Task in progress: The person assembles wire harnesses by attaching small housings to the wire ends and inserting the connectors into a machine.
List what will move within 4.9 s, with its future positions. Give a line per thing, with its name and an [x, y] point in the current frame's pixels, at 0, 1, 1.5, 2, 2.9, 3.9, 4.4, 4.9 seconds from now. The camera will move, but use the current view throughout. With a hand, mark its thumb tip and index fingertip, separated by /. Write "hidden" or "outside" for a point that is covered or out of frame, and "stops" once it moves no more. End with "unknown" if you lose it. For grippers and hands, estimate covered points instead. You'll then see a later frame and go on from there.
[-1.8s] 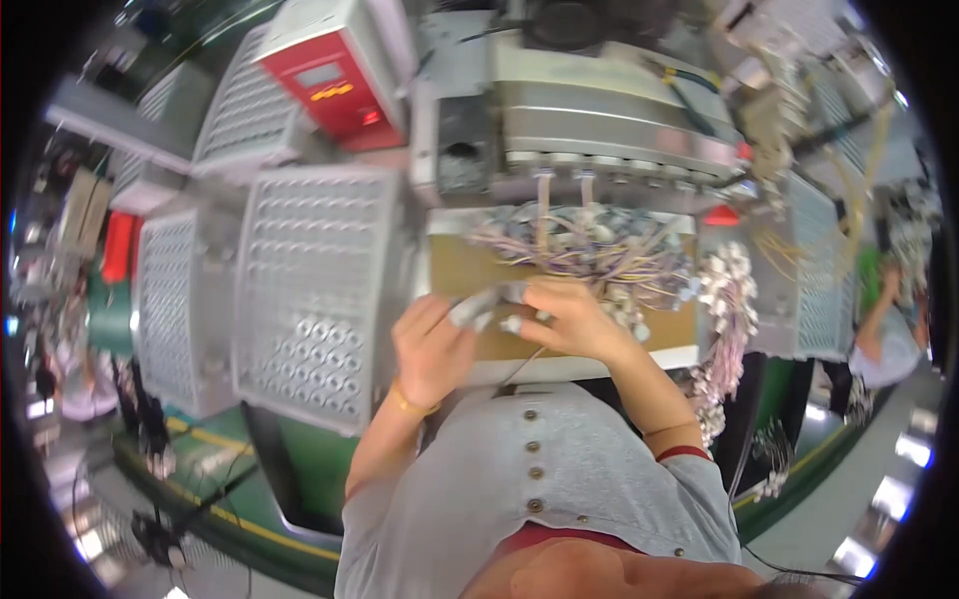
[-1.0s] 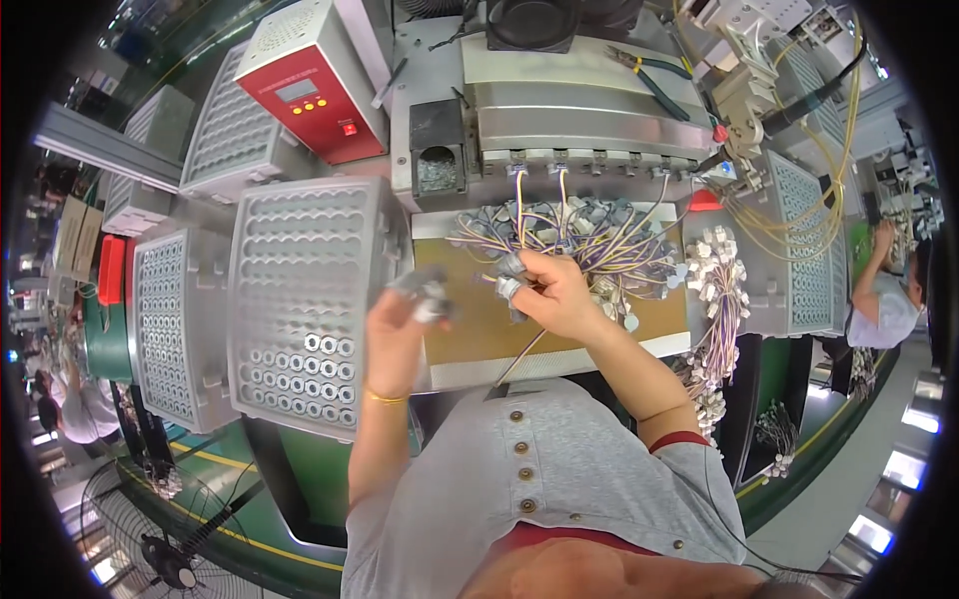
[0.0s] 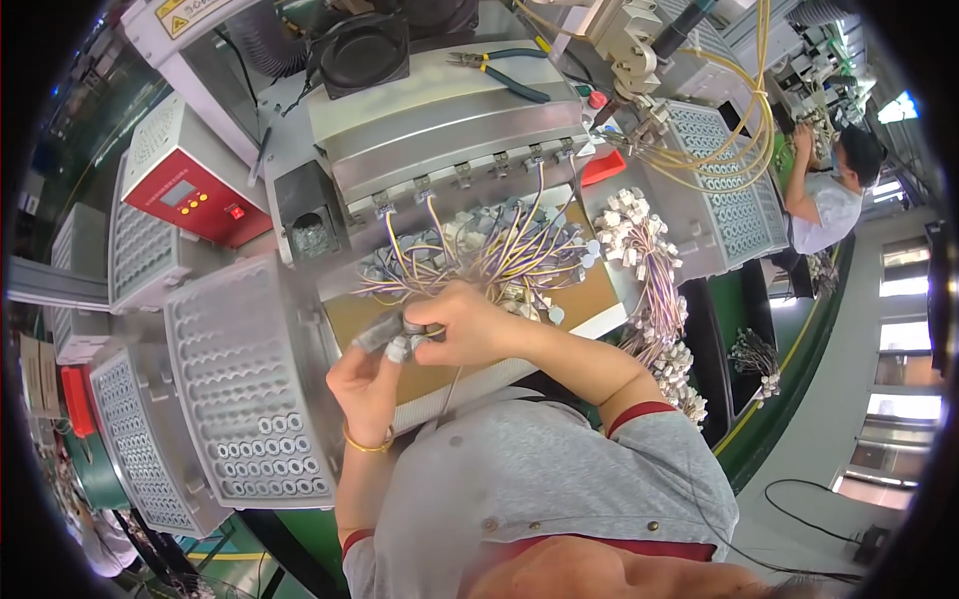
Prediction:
purple and yellow wire harness: [454, 386] [482, 253] [460, 219] [460, 219] [460, 219] hidden hidden hidden
purple and yellow wire harness: hidden [448, 338] [394, 358] [373, 339] [416, 338] [528, 237] hidden hidden
small round grey housing: [402, 332] [474, 189] [465, 181] hidden hidden hidden hidden hidden
small round grey housing: hidden hidden hidden [254, 435] [385, 354] [525, 189] hidden hidden
left hand: [397, 346]/[386, 320] [415, 376]/[420, 358] [362, 384]/[361, 363] [270, 434]/[251, 429] [387, 365]/[373, 331] [405, 335]/[407, 315] [410, 345]/[411, 336] [405, 340]/[408, 330]
right hand: [421, 345]/[431, 330] [488, 189]/[481, 197] [427, 326]/[431, 316] [396, 343]/[394, 340] [407, 341]/[415, 341] [530, 194]/[527, 197] [504, 167]/[499, 178] [549, 208]/[539, 208]

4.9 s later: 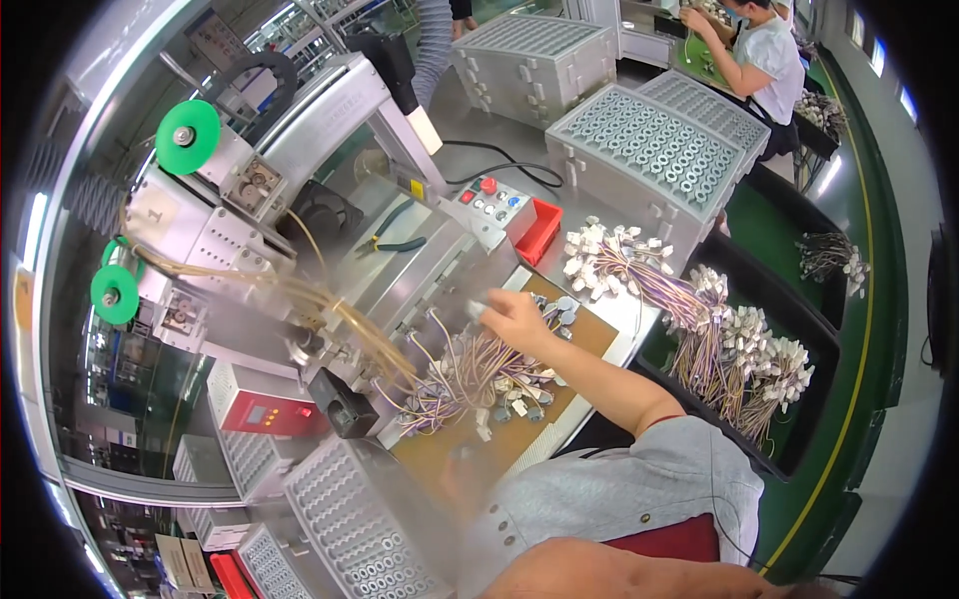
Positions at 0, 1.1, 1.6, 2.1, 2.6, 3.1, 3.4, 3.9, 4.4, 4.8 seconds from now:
left hand: [464, 455]/[464, 447] [477, 440]/[472, 433] [485, 444]/[480, 435] [485, 448]/[479, 444] [482, 450]/[477, 443] [465, 458]/[467, 447] [462, 455]/[465, 445] [463, 458]/[467, 449] stops
right hand: [471, 318]/[473, 318] [702, 493]/[666, 532] [692, 525]/[660, 548] [700, 525]/[684, 542] [490, 507]/[488, 510] [499, 471]/[491, 478] [500, 467]/[488, 480] [497, 469]/[490, 481] [501, 471]/[492, 476] [536, 315]/[527, 313]

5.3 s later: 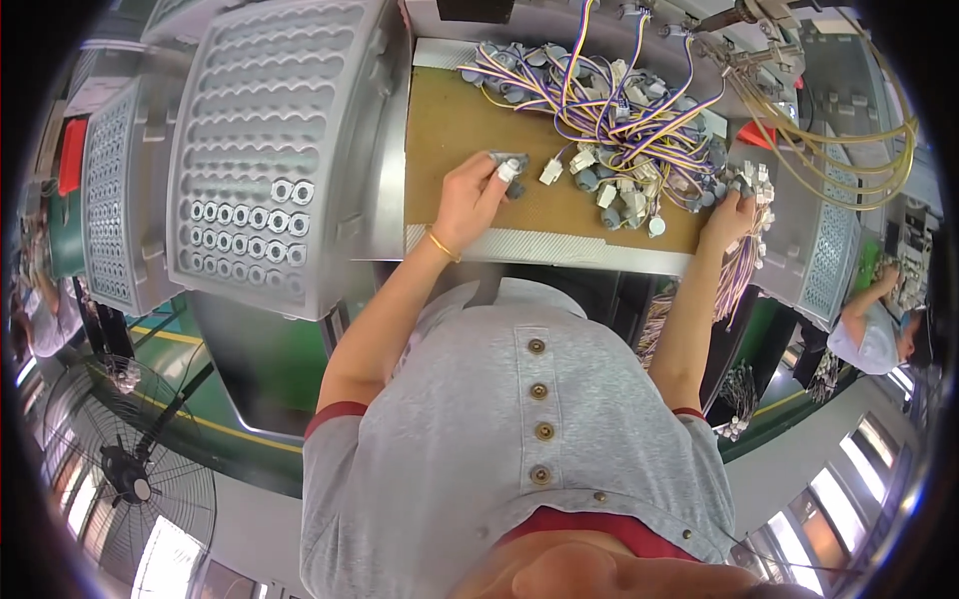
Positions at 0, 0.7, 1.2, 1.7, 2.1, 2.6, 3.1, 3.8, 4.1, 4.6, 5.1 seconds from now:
bundle of wire harnesses with grey housings: [614, 127] [614, 127] [614, 127] [614, 127] [614, 127] [614, 127] [614, 127] [614, 127] [614, 127] [596, 129] [648, 167]
left hand: [506, 171]/[517, 164] [499, 177]/[511, 165] [502, 180]/[517, 169] [499, 174]/[513, 162] [506, 177]/[514, 169] [512, 175]/[515, 167] [494, 172]/[505, 165] [663, 74]/[629, 66] [578, 68]/[553, 73] [545, 156]/[539, 139] [642, 180]/[640, 166]
right hand: [736, 187]/[732, 186] [754, 170]/[754, 167] [703, 86]/[710, 83] [697, 80]/[697, 85] [697, 82]/[695, 86] [697, 80]/[698, 88] [717, 105]/[718, 105] [776, 116]/[787, 109] [745, 141]/[742, 126] [726, 136]/[715, 124] [644, 227]/[684, 203]

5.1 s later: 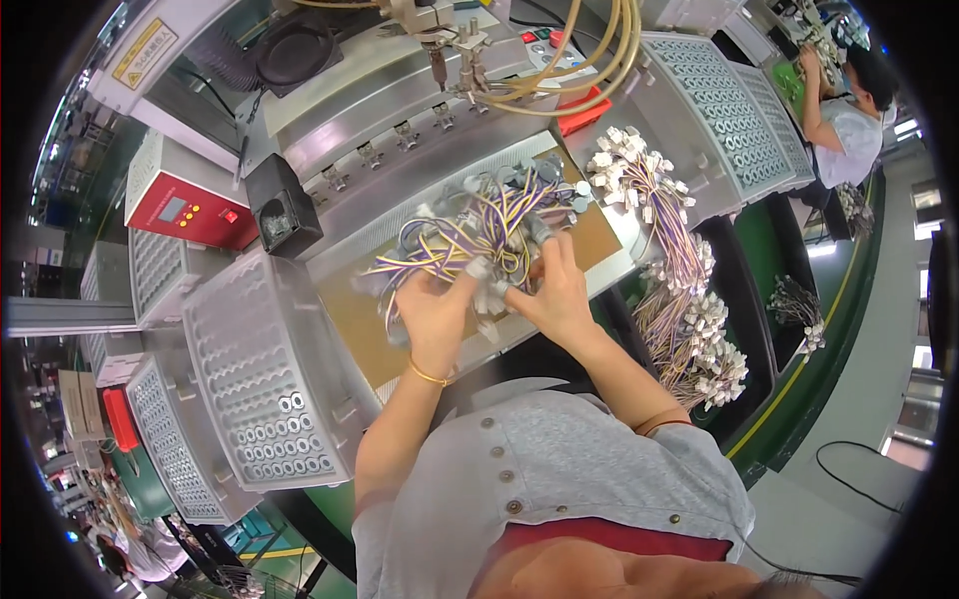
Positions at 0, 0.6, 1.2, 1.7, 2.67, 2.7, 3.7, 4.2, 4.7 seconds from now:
bundle of wire harnesses with grey housings: [477, 243] [476, 245] [487, 230] [323, 502] [388, 532] stops
bundle of wires with white connectors: [652, 195] [652, 195] [652, 195] [632, 180] [656, 208] [640, 211] [471, 239] [486, 238] [497, 238]
left hand: [467, 260]/[461, 252] [379, 273]/[388, 287] [468, 250]/[435, 230] [300, 576]/[254, 525] [408, 496]/[406, 495] [405, 480]/[400, 473] [304, 276]/[333, 269] [409, 341]/[397, 329] [383, 295]/[369, 275]
right hand: [514, 283]/[529, 240] [554, 220]/[555, 192] [594, 184]/[603, 170] [630, 173]/[635, 157] [692, 194]/[679, 180] [675, 201]/[655, 189] [477, 269]/[454, 240] [406, 264]/[394, 250] [418, 262]/[399, 239]

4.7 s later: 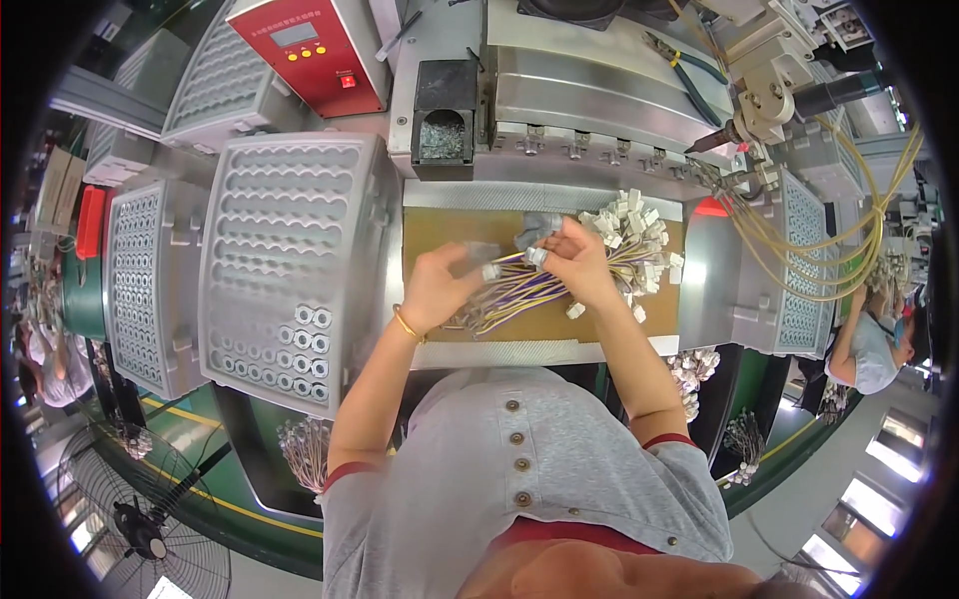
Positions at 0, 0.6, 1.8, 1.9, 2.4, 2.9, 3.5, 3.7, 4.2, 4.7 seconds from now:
purple and yellow wire harness: [512, 258] [524, 255] [563, 280] [564, 281] [582, 267] [650, 233] [665, 208] stops
purple and yellow wire harness: hidden hidden hidden hidden hidden hidden [534, 256] [534, 247] [533, 251] [570, 270]
small round grey housing: hidden hidden [518, 280] [520, 283] [548, 259] [673, 197] hidden hidden hidden hidden
small round grey housing: hidden hidden hidden hidden hidden hidden hidden hidden [302, 314] [524, 271]
left hand: [483, 265]/[479, 238] [374, 283]/[367, 269] [513, 291]/[514, 260] [517, 289]/[520, 262] [538, 262]/[545, 241] [518, 276]/[519, 271] [486, 269]/[489, 261] [447, 277]/[436, 264] [315, 311]/[298, 301] [522, 282]/[519, 252]
right hand: [536, 257]/[530, 224] [540, 268]/[537, 260] [542, 283]/[550, 279] [542, 286]/[550, 281] [577, 256]/[569, 248] [680, 204]/[682, 194] [576, 257]/[573, 238] [548, 264]/[534, 251] [541, 264]/[540, 260] [547, 271]/[548, 269]

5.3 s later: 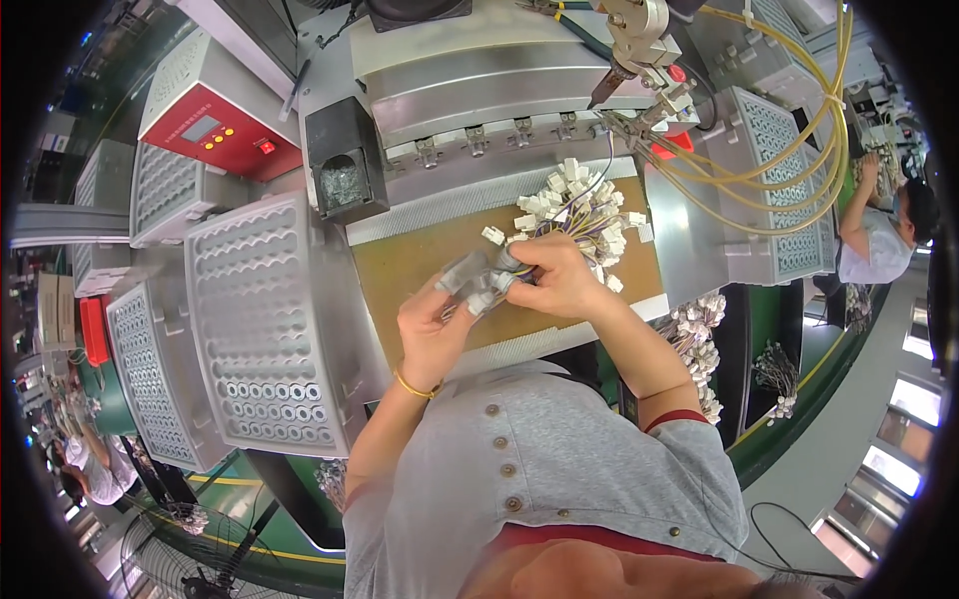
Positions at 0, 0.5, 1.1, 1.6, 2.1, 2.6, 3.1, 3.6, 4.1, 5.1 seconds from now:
purple and yellow wire harness: [517, 273] [503, 274] [608, 215] [599, 200] [605, 186] [605, 182] stops
purple and yellow wire harness: hidden hidden hidden hidden [488, 264] [423, 278] [406, 277] [424, 281] [461, 286] [484, 217]
small round grey housing: [484, 285] [463, 263] [645, 167] [634, 156] [645, 140] hidden hidden hidden hidden hidden
small round grey housing: hidden hidden hidden hidden hidden hidden hidden [331, 322] [425, 301] [460, 194]
left hand: [482, 299]/[476, 262] [452, 269]/[459, 243] [472, 274]/[465, 278] [466, 273]/[465, 268] [456, 282]/[449, 279] [394, 294]/[389, 273] [227, 377]/[219, 381] [326, 327]/[310, 301] [418, 315]/[406, 275] [450, 285]/[441, 254]
right hand: [505, 290]/[525, 272] [490, 273]/[481, 268] [621, 175]/[621, 168] [649, 158]/[645, 170] [655, 136]/[651, 146] [470, 279]/[466, 263] [434, 280]/[427, 274] [427, 285]/[429, 278] [440, 297]/[451, 288] [465, 199]/[465, 204]

